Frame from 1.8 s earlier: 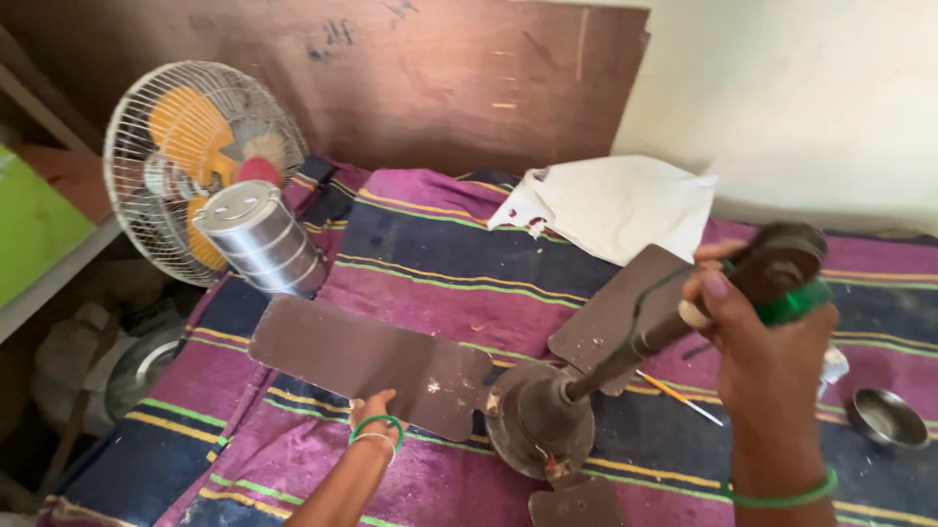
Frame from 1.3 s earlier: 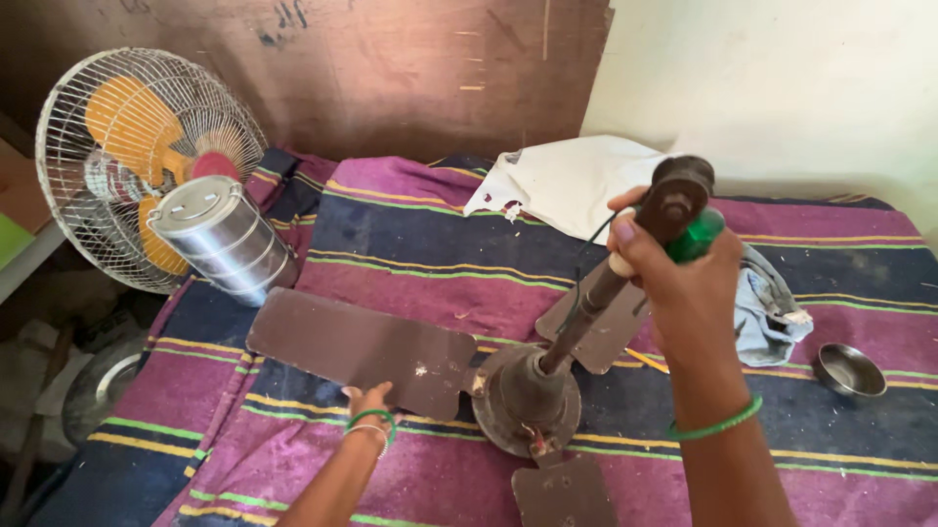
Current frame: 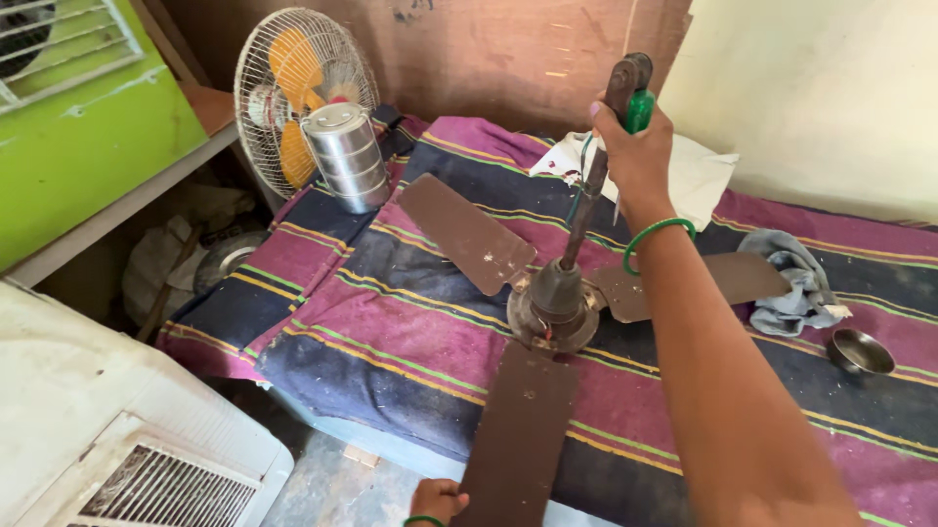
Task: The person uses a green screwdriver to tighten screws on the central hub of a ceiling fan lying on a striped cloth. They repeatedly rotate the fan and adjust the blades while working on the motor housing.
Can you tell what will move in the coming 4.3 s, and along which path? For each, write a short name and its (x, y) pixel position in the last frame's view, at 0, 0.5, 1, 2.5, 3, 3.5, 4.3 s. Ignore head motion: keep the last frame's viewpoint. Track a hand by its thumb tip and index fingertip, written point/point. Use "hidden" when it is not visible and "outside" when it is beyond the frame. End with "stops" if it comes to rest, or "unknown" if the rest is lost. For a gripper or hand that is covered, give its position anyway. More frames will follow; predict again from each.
brown ceiling fan: (554, 299) (555, 301) (551, 294) (579, 291) (565, 300) (573, 304) (577, 302)
green screwdriver: (638, 114) (635, 109) (650, 112) (641, 288) (621, 305) (633, 305) (628, 322)
left hand: (467, 495)/(462, 491) (408, 447)/(407, 440) (382, 428)/(382, 432) (631, 308)/(625, 315) (615, 324)/(604, 332) (626, 327)/(620, 333) (644, 329)/(648, 338)
right hand: (595, 108)/(600, 103) (594, 100)/(599, 99) (610, 100)/(618, 98) (658, 320)/(657, 309) (676, 338)/(700, 321) (684, 366)/(715, 347) (757, 298)/(803, 253)

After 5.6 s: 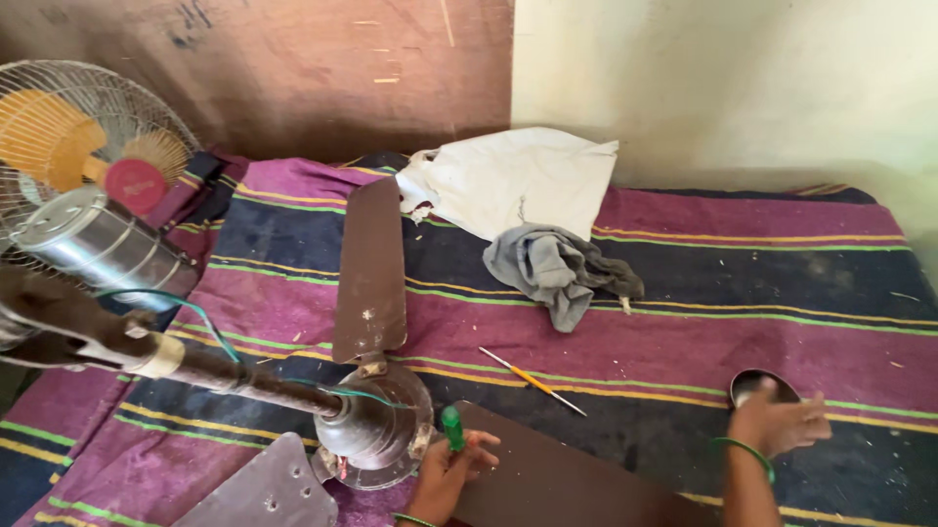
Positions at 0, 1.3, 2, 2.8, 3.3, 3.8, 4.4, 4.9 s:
green screwdriver: (453, 432) (452, 442) (455, 424) (415, 435) (407, 443) (393, 451) (381, 446) hidden
small steel bowl: (762, 391) (699, 327) (693, 335) stops
left hand: (475, 439)/(490, 443) (471, 445)/(482, 450) (459, 441)/(462, 432) (397, 465)/(419, 424) (398, 469)/(422, 434) (397, 471)/(421, 434) (396, 465)/(421, 433) (409, 466)/(418, 437)
right hand: (768, 382)/(823, 390) (711, 344)/(708, 337) (433, 433)/(436, 419) (399, 433)/(415, 422) (395, 444)/(405, 431) (385, 454)/(393, 440) (378, 459)/(378, 445) (401, 450)/(399, 440)

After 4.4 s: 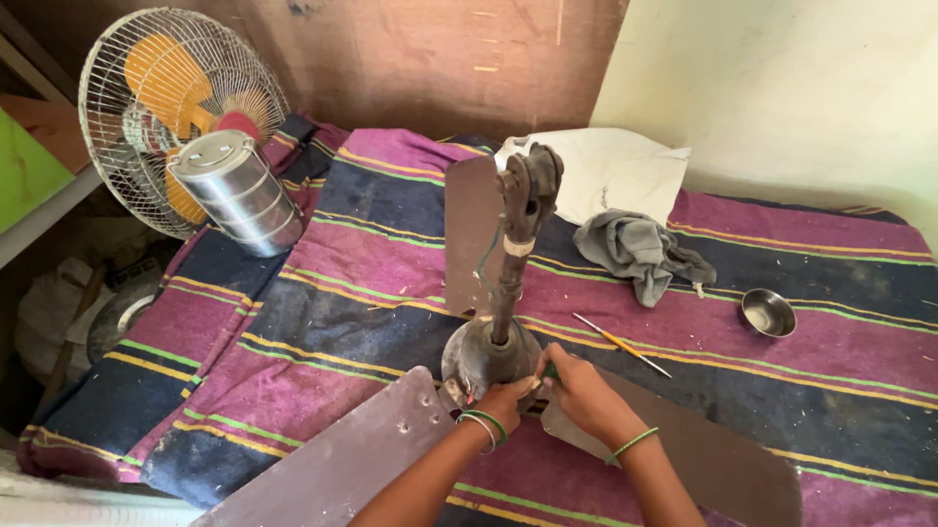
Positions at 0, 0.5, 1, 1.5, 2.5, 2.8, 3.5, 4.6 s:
left hand: (513, 406)/(536, 379) (531, 405)/(537, 381) (525, 395)/(524, 398) (531, 399)/(530, 401) (543, 393)/(537, 392) (540, 398)/(532, 396) (540, 403)/(535, 401) (515, 416)/(534, 388)
right hand: (546, 381)/(547, 369) (549, 382)/(545, 373) (534, 383)/(536, 379) (518, 380)/(541, 372) (515, 347)/(535, 374) (530, 335)/(537, 365) (547, 327)/(539, 359) (542, 377)/(552, 365)

